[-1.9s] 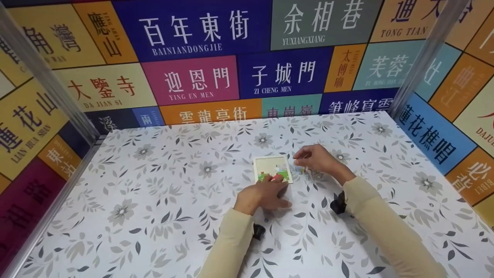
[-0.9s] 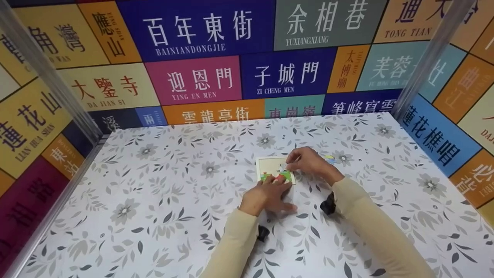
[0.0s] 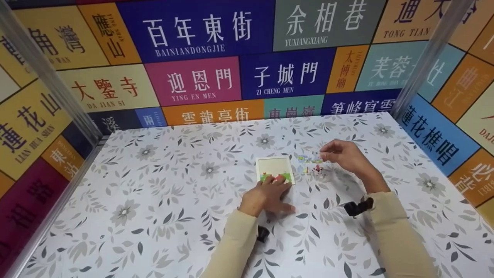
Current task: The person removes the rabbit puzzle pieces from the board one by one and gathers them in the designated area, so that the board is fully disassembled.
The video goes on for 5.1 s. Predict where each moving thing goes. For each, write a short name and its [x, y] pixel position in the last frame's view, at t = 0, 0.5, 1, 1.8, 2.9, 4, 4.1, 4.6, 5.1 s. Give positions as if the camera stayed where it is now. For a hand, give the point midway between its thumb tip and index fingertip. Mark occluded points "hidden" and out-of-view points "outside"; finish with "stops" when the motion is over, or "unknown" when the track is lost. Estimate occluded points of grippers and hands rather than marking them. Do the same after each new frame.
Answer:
pale blue and white puzzle piece: [319, 158] [332, 168] [331, 168] [330, 168] hidden [332, 168] stops
right hand: [325, 150] [340, 162] [339, 164] [335, 161] [282, 155] [271, 168] stops

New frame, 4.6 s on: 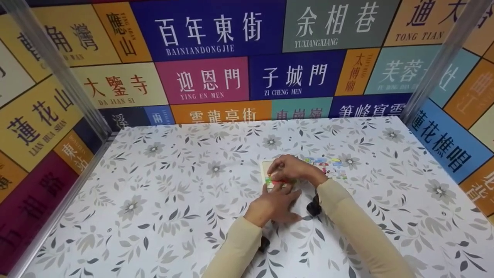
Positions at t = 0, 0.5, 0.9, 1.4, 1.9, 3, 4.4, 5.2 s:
green puzzle piece with red tip: [269, 181] [270, 179] [269, 179] [273, 173] [307, 173] [316, 188] stops
right hand: [275, 173] [276, 171] [275, 170] [279, 162] [312, 163] [320, 180] [303, 168] [288, 167]

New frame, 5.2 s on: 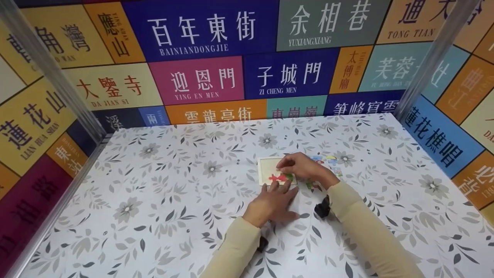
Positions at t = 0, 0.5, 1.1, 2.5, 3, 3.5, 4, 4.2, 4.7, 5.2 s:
red puzzle piece: [276, 178] [277, 178] [276, 178] [275, 178] [276, 177] [281, 170] [311, 172] [318, 175] [325, 183] [323, 183]
right hand: [284, 166] [284, 169] [284, 172] [284, 172] [284, 171] [290, 164] [318, 164] [327, 166] [333, 175] [332, 177]

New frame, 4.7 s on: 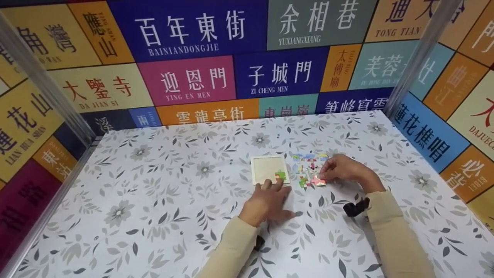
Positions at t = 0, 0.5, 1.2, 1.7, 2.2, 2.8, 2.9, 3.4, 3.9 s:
right hand: [325, 173] [324, 174] [323, 175] [310, 167] [291, 168] [285, 172] stops

